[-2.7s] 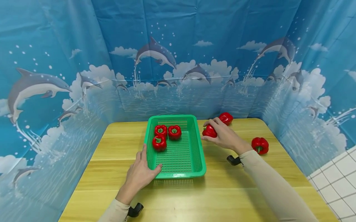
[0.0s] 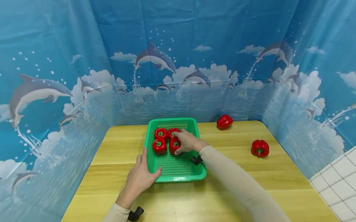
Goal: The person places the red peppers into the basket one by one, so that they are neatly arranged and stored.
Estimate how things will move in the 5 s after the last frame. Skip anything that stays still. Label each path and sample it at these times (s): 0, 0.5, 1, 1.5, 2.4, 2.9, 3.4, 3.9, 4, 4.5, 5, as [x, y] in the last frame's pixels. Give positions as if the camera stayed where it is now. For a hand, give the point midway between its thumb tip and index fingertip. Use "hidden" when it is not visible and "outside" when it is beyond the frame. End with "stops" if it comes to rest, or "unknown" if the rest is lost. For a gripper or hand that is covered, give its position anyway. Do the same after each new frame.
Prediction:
right hand: [178, 146] [179, 145] [187, 139] [208, 136] [242, 139] [254, 142] [258, 144] stops

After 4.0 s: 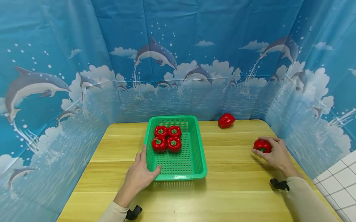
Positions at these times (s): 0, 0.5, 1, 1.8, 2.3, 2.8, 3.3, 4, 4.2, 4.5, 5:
red bell pepper: [262, 147] [262, 147] [263, 147] [261, 145] [257, 144] [252, 142] [244, 140] [230, 137] [226, 137] [220, 137] [214, 135]
right hand: [261, 144] [263, 146] [262, 145] [263, 143] [257, 141] [252, 140] [246, 137] [234, 136] [231, 136] [225, 136] [219, 135]

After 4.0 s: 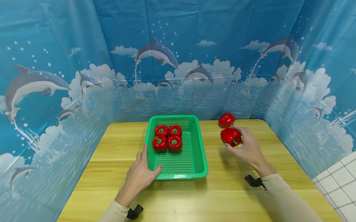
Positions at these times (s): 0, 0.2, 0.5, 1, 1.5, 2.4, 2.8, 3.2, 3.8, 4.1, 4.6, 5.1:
red bell pepper: [231, 137] [227, 137] [221, 136] [215, 134] [208, 134] [199, 136] [192, 136] [184, 137] [174, 141] [170, 143] [164, 149] [162, 152]
right hand: [234, 136] [232, 135] [226, 136] [220, 134] [213, 135] [205, 135] [197, 135] [188, 135] [176, 140] [172, 143] [167, 149] [165, 153]

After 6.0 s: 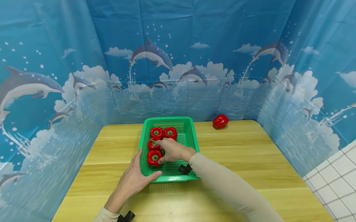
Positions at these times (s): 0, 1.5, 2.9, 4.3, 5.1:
right hand: [161, 156] [167, 152] [196, 124] [224, 119] [225, 123]

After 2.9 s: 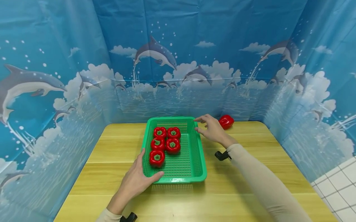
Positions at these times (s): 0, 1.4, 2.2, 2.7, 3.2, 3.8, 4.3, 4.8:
red bell pepper: [226, 122] [224, 123] [224, 127] [224, 129] [225, 128] [224, 127] [222, 127] [220, 127]
right hand: [200, 125] [229, 120] [230, 124] [229, 125] [231, 124] [230, 123] [227, 124] [225, 123]

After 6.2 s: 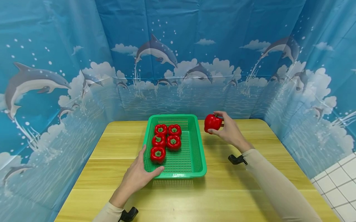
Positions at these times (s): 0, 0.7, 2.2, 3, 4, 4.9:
red bell pepper: [212, 123] [208, 124] [191, 136] [177, 145] [173, 154] [173, 155]
right hand: [217, 121] [211, 123] [194, 135] [180, 144] [178, 154] [179, 152]

